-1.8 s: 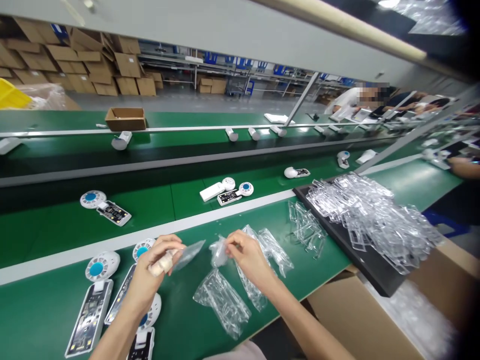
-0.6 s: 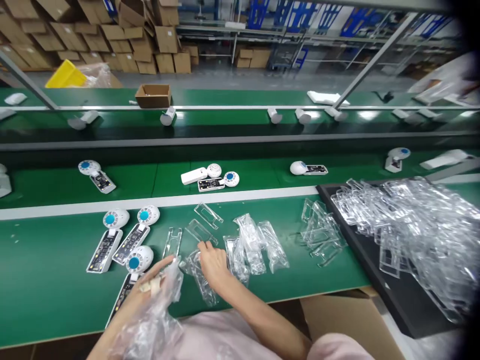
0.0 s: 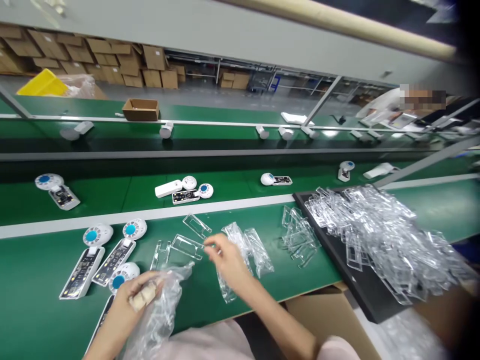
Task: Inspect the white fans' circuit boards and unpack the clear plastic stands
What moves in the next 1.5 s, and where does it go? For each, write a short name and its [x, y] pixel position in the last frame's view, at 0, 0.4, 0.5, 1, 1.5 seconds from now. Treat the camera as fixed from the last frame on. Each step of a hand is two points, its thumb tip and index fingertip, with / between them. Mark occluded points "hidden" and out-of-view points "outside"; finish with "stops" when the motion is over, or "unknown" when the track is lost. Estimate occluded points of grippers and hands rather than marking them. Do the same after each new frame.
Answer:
bunch of clear plastic bags: [156, 312] [148, 294] [163, 298] [152, 312] [170, 320]
clear plastic stand wrapper: [226, 282] [226, 282] [226, 282] [226, 282] [220, 258]
left hand: [166, 283]/[166, 280] [154, 265]/[159, 262] [170, 272]/[172, 275] [164, 287]/[166, 280] [180, 292]/[179, 281]
right hand: [209, 247]/[206, 244] [237, 225]/[232, 229] [234, 229]/[229, 234] [219, 248]/[214, 246] [228, 248]/[224, 253]

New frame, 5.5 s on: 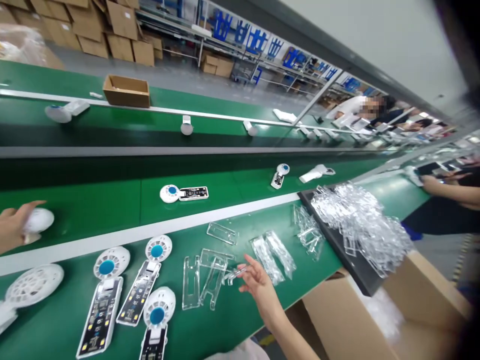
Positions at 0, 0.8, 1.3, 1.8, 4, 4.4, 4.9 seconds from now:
white fan with exposed circuit board: hidden [93, 217] [166, 246] [155, 241] [55, 199] stops
white fan with exposed circuit board: [185, 193] [185, 193] [185, 193] [185, 193] [58, 194] [210, 227] [228, 228]
clear plastic stand: [236, 273] [236, 289] [205, 235] [170, 252] hidden hidden hidden
clear plastic stand: [223, 233] [223, 233] [223, 233] [223, 233] [230, 236] [208, 215] [205, 225]
right hand: [242, 268]/[243, 255] [249, 278]/[241, 280] [217, 253]/[208, 225] [176, 259]/[171, 229] [247, 240]/[227, 226] [219, 228]/[217, 204] [209, 234]/[206, 210]

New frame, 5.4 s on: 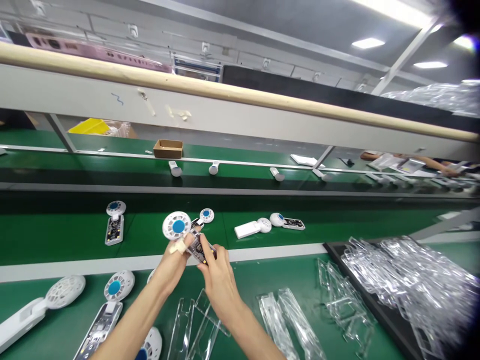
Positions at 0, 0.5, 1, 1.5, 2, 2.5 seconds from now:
white fan with exposed circuit board: [191, 238] [182, 248] [143, 225] [118, 209] stops
white fan with exposed circuit board: [203, 220] [203, 220] [203, 220] [170, 220] [187, 233] [189, 234]
clear plastic stand: [201, 249] [194, 258] hidden hidden hidden hidden
clear plastic stand: [204, 335] [204, 335] [202, 333] [221, 280] [192, 249] [196, 245]
left hand: [190, 230]/[193, 225] [194, 245]/[189, 237] unknown
right hand: [204, 266]/[200, 238] [214, 236]/[201, 251] [214, 344]/[201, 329] [226, 284]/[217, 285] [189, 250]/[197, 232] [199, 261]/[202, 231]

